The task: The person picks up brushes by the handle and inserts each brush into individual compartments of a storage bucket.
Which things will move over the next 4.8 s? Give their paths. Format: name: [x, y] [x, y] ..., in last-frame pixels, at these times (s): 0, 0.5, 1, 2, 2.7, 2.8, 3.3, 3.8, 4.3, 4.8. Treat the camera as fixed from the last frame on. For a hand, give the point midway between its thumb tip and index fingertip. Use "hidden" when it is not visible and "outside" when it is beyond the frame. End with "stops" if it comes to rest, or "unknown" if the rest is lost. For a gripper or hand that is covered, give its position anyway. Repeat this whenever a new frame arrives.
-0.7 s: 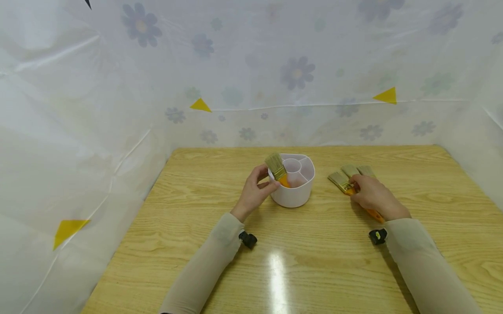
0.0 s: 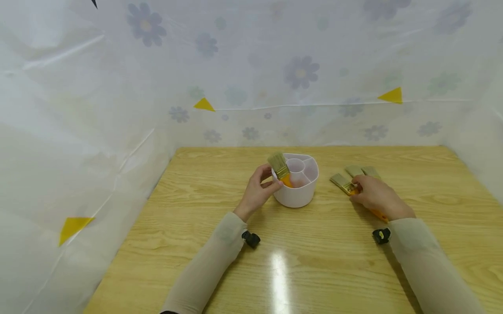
orange-handled paintbrush: [353, 192] [352, 191] [351, 191] [352, 187] [354, 185] stops
right hand: [351, 190] [349, 188] [349, 191] [347, 186] [348, 184] [348, 184] [348, 183] [348, 181] stops

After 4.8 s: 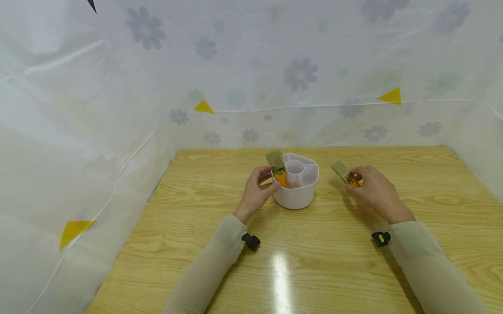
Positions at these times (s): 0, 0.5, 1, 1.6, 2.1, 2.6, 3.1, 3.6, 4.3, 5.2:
orange-handled paintbrush: [355, 183] [354, 184] [353, 183] [352, 182] [351, 181] [351, 181] [351, 180] [350, 179] [348, 177] [344, 171]
right hand: [351, 180] [349, 181] [349, 180] [347, 179] [347, 178] [347, 178] [346, 176] [344, 175] [343, 173] [339, 167]

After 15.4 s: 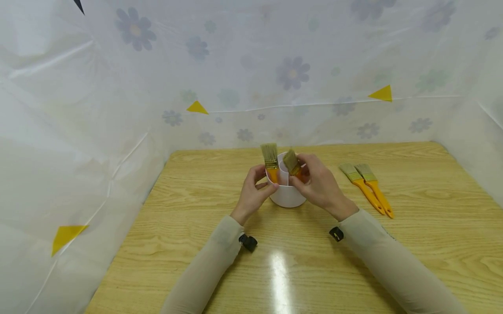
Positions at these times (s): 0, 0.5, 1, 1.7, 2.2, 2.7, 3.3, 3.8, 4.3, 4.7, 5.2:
orange-handled paintbrush: [299, 174] [297, 176] [295, 178] [293, 180] stops
right hand: [295, 169] [295, 171] [294, 175] [294, 177] [297, 176] [302, 174] [308, 173] [314, 173] [323, 171] [329, 169] [336, 166]

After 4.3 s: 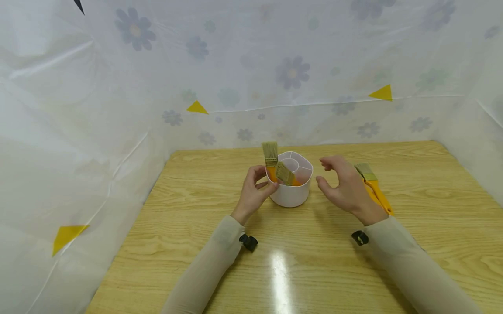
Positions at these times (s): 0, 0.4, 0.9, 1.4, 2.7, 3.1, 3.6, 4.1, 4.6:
right hand: [323, 170] [329, 168] [336, 166] [345, 161] [358, 156] [359, 156] stops

